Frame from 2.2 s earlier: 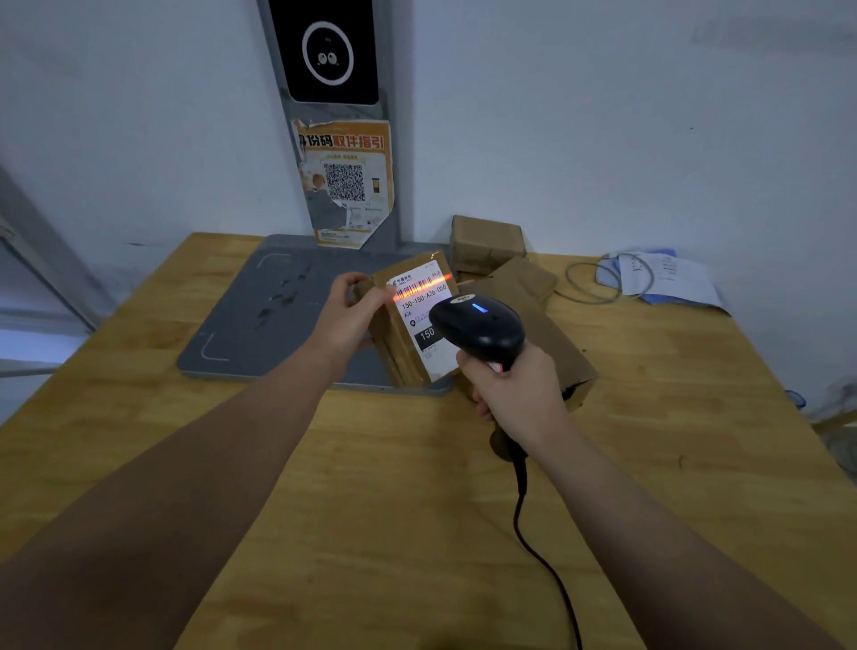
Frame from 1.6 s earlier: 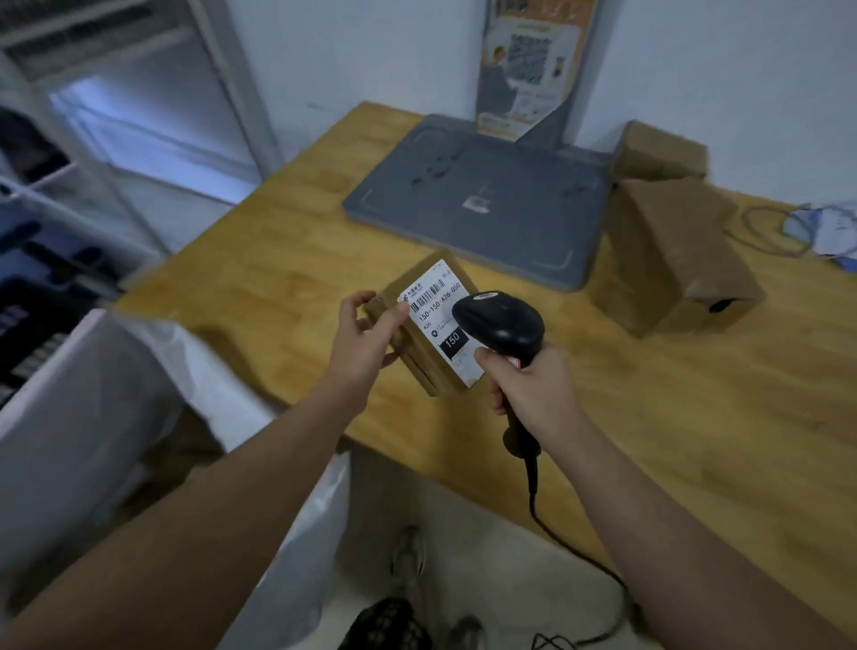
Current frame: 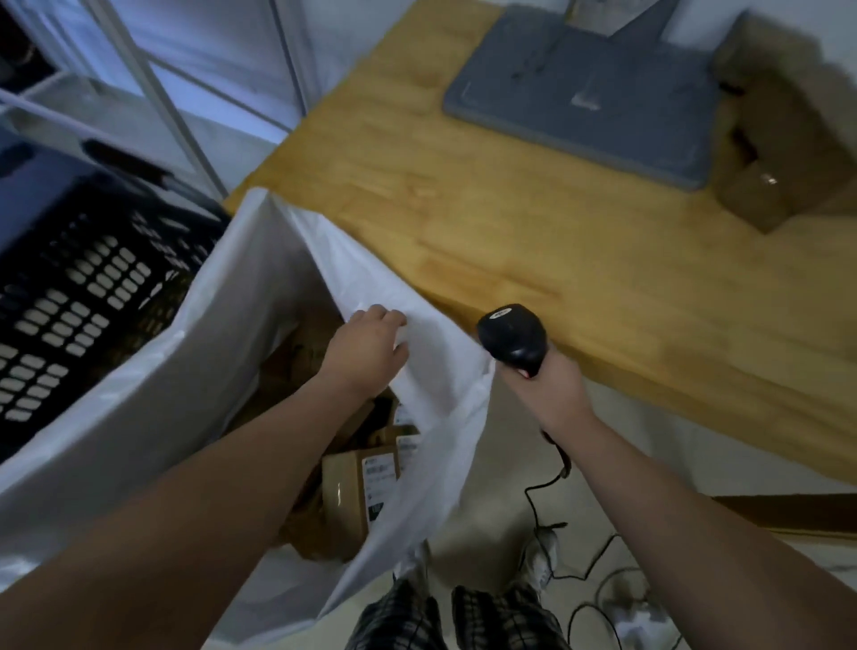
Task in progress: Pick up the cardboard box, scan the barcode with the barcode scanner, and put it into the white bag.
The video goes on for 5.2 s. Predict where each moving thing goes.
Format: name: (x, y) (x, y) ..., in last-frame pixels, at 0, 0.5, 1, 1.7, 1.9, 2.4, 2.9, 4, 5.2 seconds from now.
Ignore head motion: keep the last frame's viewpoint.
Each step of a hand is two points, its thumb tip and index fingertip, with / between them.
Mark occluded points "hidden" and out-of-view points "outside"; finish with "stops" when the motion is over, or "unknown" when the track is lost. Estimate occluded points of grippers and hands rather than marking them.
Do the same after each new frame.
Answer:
black handheld barcode scanner: (514, 339) (773, 254) outside outside outside outside outside outside (788, 196)
long cardboard box labeled 15H: (801, 134) (801, 134) (801, 134) (828, 125) (842, 94) (750, 104) (720, 225) (726, 136) (669, 168)
left hand: (407, 335)/(403, 312) (623, 236)/(616, 219) (754, 187)/(737, 177) (769, 150)/(750, 144) (830, 96)/(768, 126) (794, 101)/(724, 114) (768, 204)/(773, 144) (747, 126)/(713, 112) (686, 168)/(637, 161)
right hand: (503, 366)/(519, 372) (742, 267)/(762, 290) outside outside outside outside/(856, 136) (848, 186)/outside (854, 143)/outside (747, 222)/(774, 239)

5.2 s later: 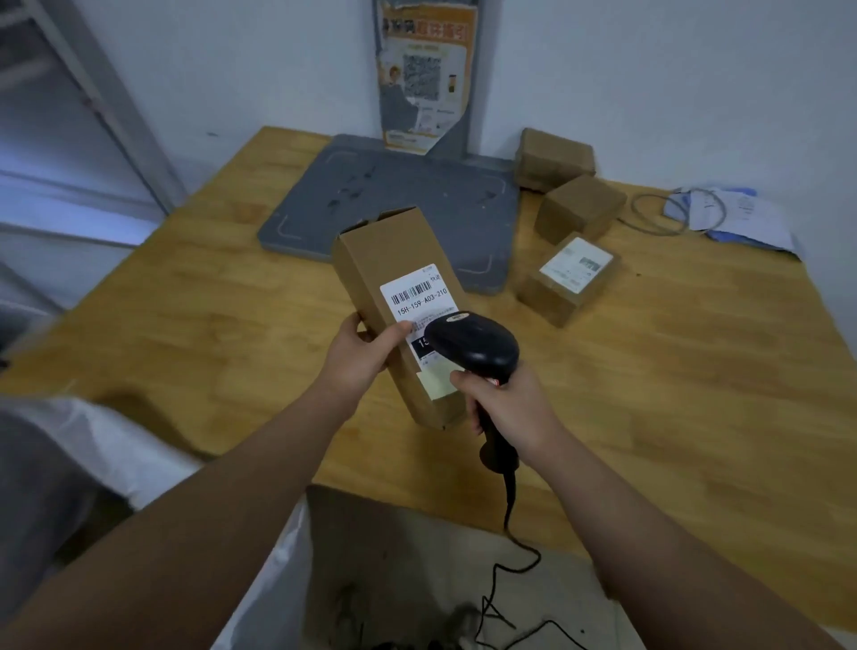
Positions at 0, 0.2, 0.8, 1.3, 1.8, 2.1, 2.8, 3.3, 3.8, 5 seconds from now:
black handheld barcode scanner: (478, 351) (390, 398) (227, 530) (266, 508) (273, 480) (283, 487) (608, 367) (665, 302) (649, 295) (619, 337)
long cardboard box labeled 15H: (404, 315) (305, 376) (87, 622) (130, 560) (167, 528) (110, 594) stops
small cardboard box with pale label: (568, 279) (568, 279) (568, 279) (568, 279) (568, 279) (568, 279) (568, 279) (568, 279) (570, 288) (544, 343)
left hand: (408, 321)/(381, 308) (302, 385)/(263, 353) (43, 648)/(34, 622) (128, 560)/(53, 567) (189, 557)/(118, 554) (158, 554)/(89, 534) (466, 367)/(443, 326) (566, 316)/(554, 276) (578, 313)/(584, 266) (567, 329)/(528, 264)
right hand: (454, 376)/(469, 397) (363, 433)/(379, 451) (216, 582)/(246, 507) (263, 535)/(244, 531) (271, 508)/(276, 489) (278, 518)/(289, 501) (582, 395)/(597, 412) (644, 324)/(655, 334) (621, 308)/(633, 306) (581, 352)/(597, 334)

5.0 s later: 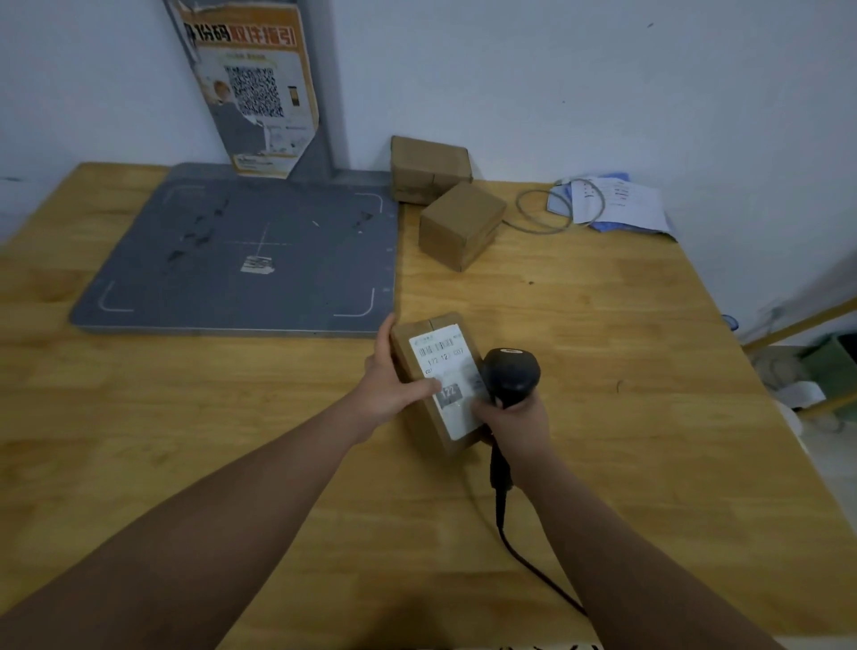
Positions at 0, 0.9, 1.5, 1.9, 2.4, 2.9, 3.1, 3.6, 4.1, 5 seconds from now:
black handheld barcode scanner: (509, 381) (516, 409) (422, 499) (237, 596) outside outside outside outside outside (424, 519)
small cardboard box with pale label: (445, 382) (366, 355) (325, 464) (230, 556) outside outside outside outside outside hidden
left hand: (449, 389)/(398, 312) (377, 369)/(332, 269) (309, 468)/(228, 387) (210, 567)/(112, 471) outside outside outside outside outside (292, 545)/(289, 494)
right hand: (472, 405)/(487, 380) (485, 436)/(491, 473) (394, 543)/(400, 570) outside outside outside outside outside outside (418, 559)/(431, 579)

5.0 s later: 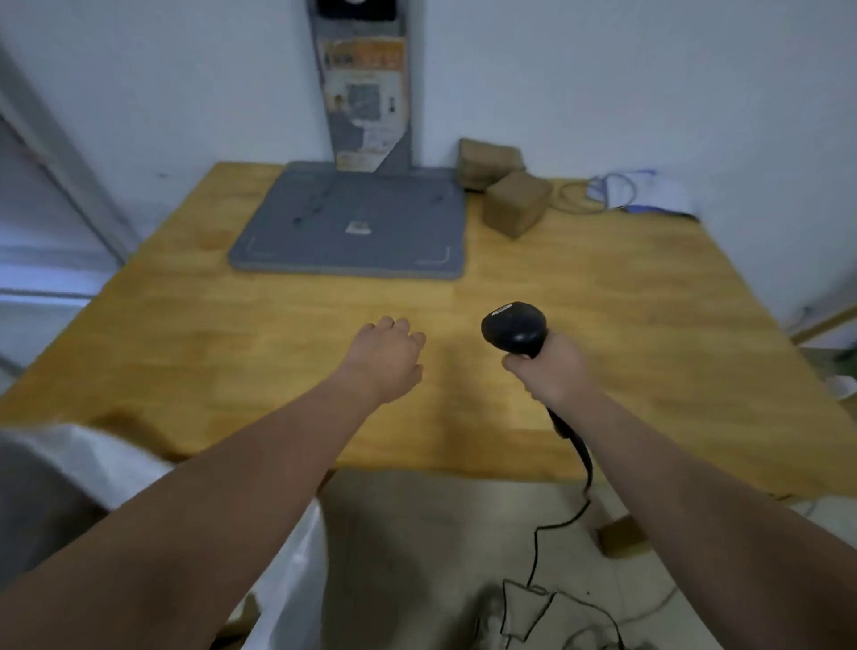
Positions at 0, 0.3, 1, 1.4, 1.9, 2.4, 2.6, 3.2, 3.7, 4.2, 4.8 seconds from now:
black handheld barcode scanner: (517, 331) (598, 249) (581, 168) (575, 196) (607, 221) (616, 234) (633, 226) (598, 258) (612, 269) (587, 251) (587, 252)
taped cardboard box with large printed label: (516, 204) (516, 204) (521, 205) (517, 218) (550, 230) (539, 250) (537, 278) (530, 300) (534, 261) (502, 271) (493, 272)
left hand: (423, 358)/(416, 336) (503, 280)/(493, 265) (527, 194)/(515, 177) (530, 220)/(513, 185) (543, 213)/(539, 219) (563, 237)/(529, 237) (552, 268)/(525, 256) (545, 281)/(540, 233) (547, 272)/(531, 275) (524, 284)/(492, 274) (515, 284)/(479, 277)
right hand: (511, 362)/(522, 366) (584, 269)/(583, 277) (569, 180)/(570, 187) (565, 207)/(566, 215) (591, 201)/(566, 217) (578, 248)/(590, 238) (591, 241)/(605, 236) (565, 290)/(578, 264) (585, 263)/(585, 273) (567, 263)/(568, 288) (567, 265)/(570, 286)

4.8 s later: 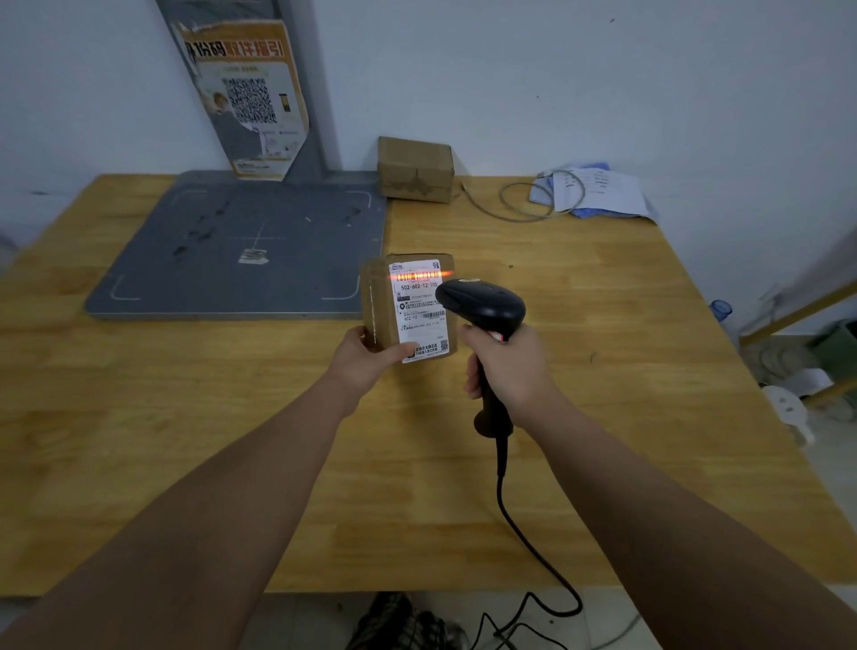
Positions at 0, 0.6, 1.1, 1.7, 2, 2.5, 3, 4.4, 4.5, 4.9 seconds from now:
black handheld barcode scanner: (486, 312) (485, 312) (506, 276) (493, 354) (491, 356) (486, 367) (250, 456) outside (6, 646) (15, 617)
taped cardboard box with large printed label: (408, 308) (402, 306) (415, 311) (415, 314) (411, 317) (409, 332) outside outside outside outside
left hand: (415, 340)/(379, 325) (412, 342)/(374, 329) (416, 352)/(374, 330) (426, 349)/(385, 345) (422, 352)/(378, 342) (417, 369)/(366, 337) (174, 498)/(120, 473) outside outside outside
right hand: (463, 329)/(465, 359) (462, 330)/(464, 362) (482, 300)/(497, 318) (476, 386)/(477, 405) (474, 387)/(477, 408) (466, 395)/(471, 421) (218, 505)/(234, 524) outside outside outside

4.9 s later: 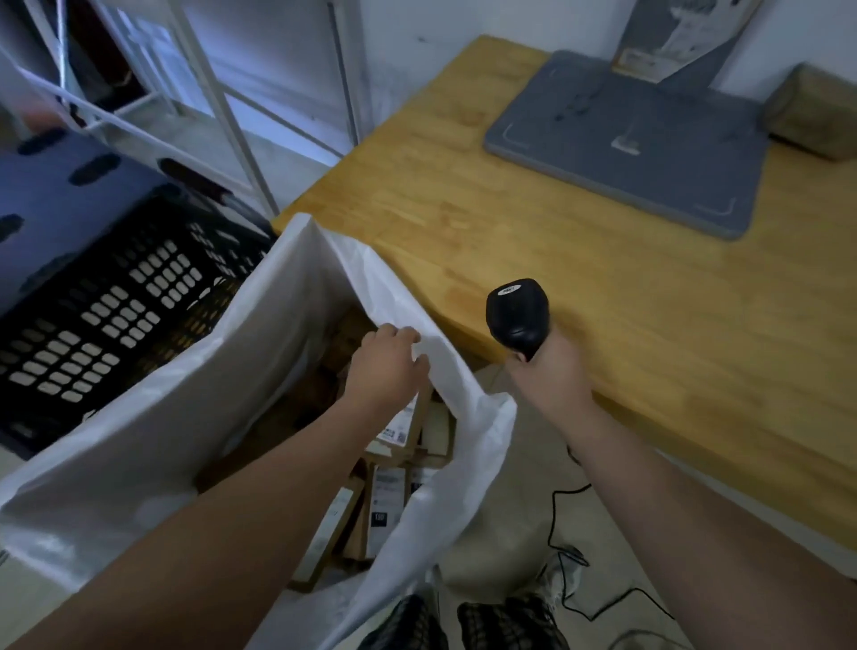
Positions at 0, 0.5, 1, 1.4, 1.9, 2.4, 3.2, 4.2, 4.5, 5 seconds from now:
black handheld barcode scanner: (518, 318) (791, 265) outside outside outside outside outside outside outside outside
cardboard box labeled 122: (813, 111) (813, 111) (813, 111) (813, 111) (819, 113) (822, 112) outside (811, 312) (819, 314) (821, 312)
left hand: (424, 348)/(414, 328) (644, 283)/(631, 260) (839, 220)/(819, 207) (837, 108)/(822, 107) (832, 92)/(812, 84) (801, 105)/(802, 78) outside (846, 261)/(855, 239) (832, 274)/(848, 238) (835, 273)/(851, 237)
right hand: (517, 360)/(525, 351) (758, 303)/(785, 307) outside outside outside outside outside outside outside outside

